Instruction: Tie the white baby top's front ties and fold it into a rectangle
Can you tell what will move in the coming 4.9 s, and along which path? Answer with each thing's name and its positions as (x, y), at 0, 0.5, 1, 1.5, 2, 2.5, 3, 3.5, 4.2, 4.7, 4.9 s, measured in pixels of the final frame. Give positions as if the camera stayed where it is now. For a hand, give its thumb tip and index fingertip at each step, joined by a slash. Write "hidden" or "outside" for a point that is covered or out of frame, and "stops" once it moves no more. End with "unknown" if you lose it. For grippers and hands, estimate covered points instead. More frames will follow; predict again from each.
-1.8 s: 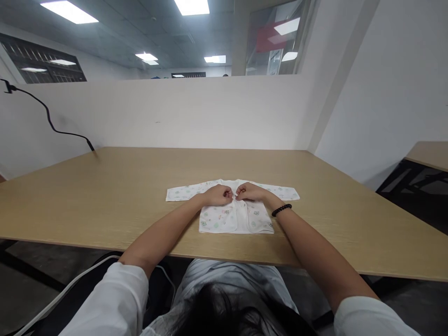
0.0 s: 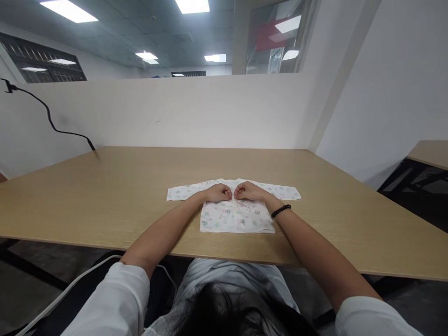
left hand: (230, 200)/(229, 201) (230, 199)/(229, 201) (230, 200)/(228, 199) (231, 200)/(227, 198) (227, 202)/(223, 201) (234, 206)/(226, 204) (236, 213)/(234, 209) stops
right hand: (237, 200)/(235, 199) (238, 200)/(236, 200) (237, 198)/(236, 198) (238, 198)/(236, 197) (228, 210)/(243, 203) (238, 210)/(246, 207) (241, 210)/(244, 208) (240, 211)/(240, 209) stops

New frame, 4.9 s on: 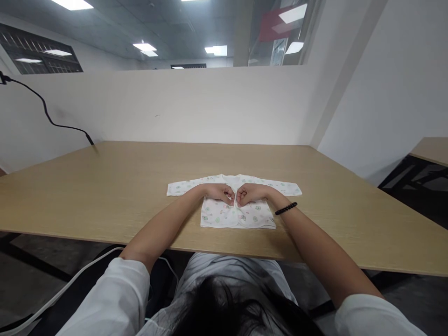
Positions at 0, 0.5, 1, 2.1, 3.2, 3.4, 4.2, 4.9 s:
white patterned baby top: (236, 201) (235, 201) (235, 200) (235, 200) (236, 195) (232, 188) (232, 181) (232, 186)
left hand: (235, 209)/(232, 206) (233, 208)/(232, 205) (234, 208)/(231, 205) (234, 208)/(229, 204) (211, 174)/(209, 174) (208, 167)/(206, 167) (218, 183)/(211, 186) (217, 190)/(208, 187)
right hand: (241, 208)/(239, 206) (239, 208)/(240, 206) (239, 207)/(239, 206) (239, 205)/(239, 206) (260, 173)/(260, 172) (256, 167)/(259, 166) (256, 196)/(265, 192) (278, 177)/(278, 172)

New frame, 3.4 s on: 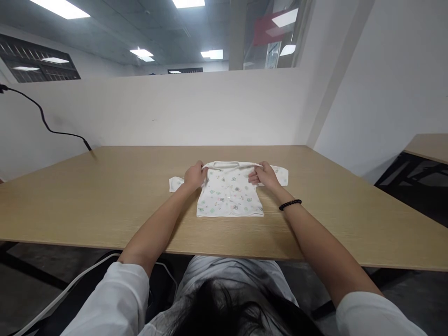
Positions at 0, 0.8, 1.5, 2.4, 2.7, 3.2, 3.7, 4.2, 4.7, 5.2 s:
left hand: (206, 169)/(204, 169) (217, 185)/(209, 188) (215, 192)/(207, 189) (225, 194)/(223, 182) (227, 195)/(224, 183) (228, 195)/(227, 183) (200, 197)/(192, 192) (207, 174)/(204, 178) (231, 196)/(227, 195) (235, 202)/(237, 192)
right hand: (253, 168)/(256, 167) (254, 197)/(262, 193) (276, 178)/(275, 172) (278, 186)/(283, 186) (281, 171)/(283, 172) (250, 178)/(243, 172) (247, 203)/(245, 197) (246, 202)/(245, 197) (241, 192)/(250, 196) (231, 200)/(230, 187)

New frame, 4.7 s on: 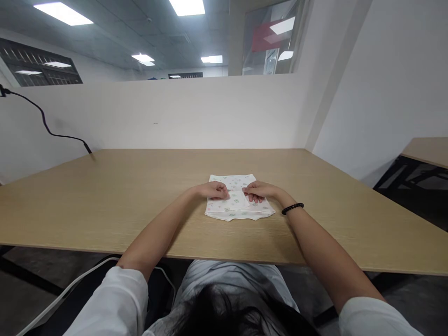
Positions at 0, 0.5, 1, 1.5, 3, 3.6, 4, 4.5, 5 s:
white patterned baby top: (236, 198) (235, 196) (234, 198) (230, 236) (232, 207) (230, 199) stops
left hand: (231, 199)/(227, 198) (235, 206)/(236, 195) (230, 233)/(229, 207) (199, 266)/(218, 248) (232, 203)/(228, 194) (228, 196)/(224, 187) (219, 192)/(210, 185) (204, 187)/(191, 184) (209, 189)/(202, 190)
right hand: (241, 195)/(249, 199) (230, 203)/(229, 190) (244, 216)/(244, 192) (274, 273)/(257, 248) (239, 207)/(239, 195) (225, 195)/(227, 188) (234, 194)/(237, 186) (251, 186)/(254, 186) (249, 191)/(255, 193)

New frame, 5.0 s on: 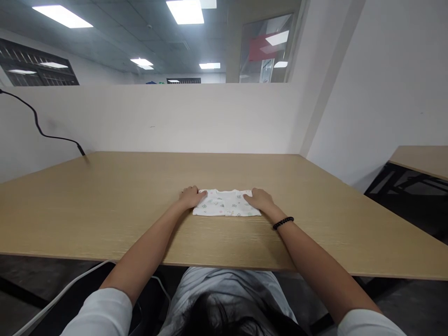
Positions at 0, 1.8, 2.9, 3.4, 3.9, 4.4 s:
white patterned baby top: (226, 203) hidden (250, 301) (242, 304) (247, 289) (243, 289)

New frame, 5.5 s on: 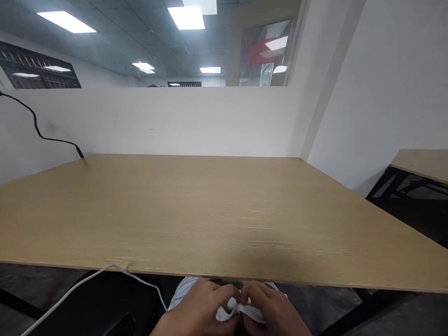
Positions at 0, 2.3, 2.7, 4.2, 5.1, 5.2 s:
white patterned baby top: (239, 312) (233, 309) (248, 313) (219, 223) (230, 218) (230, 218)
left hand: (232, 319)/(237, 309) (216, 325)/(232, 309) outside (180, 200)/(167, 201) (218, 202)/(221, 204) (217, 203)/(223, 203)
right hand: (255, 321)/(240, 310) (261, 322)/(244, 288) (300, 321)/(292, 317) (264, 202)/(261, 200) (237, 202)/(242, 201) (235, 198)/(239, 198)

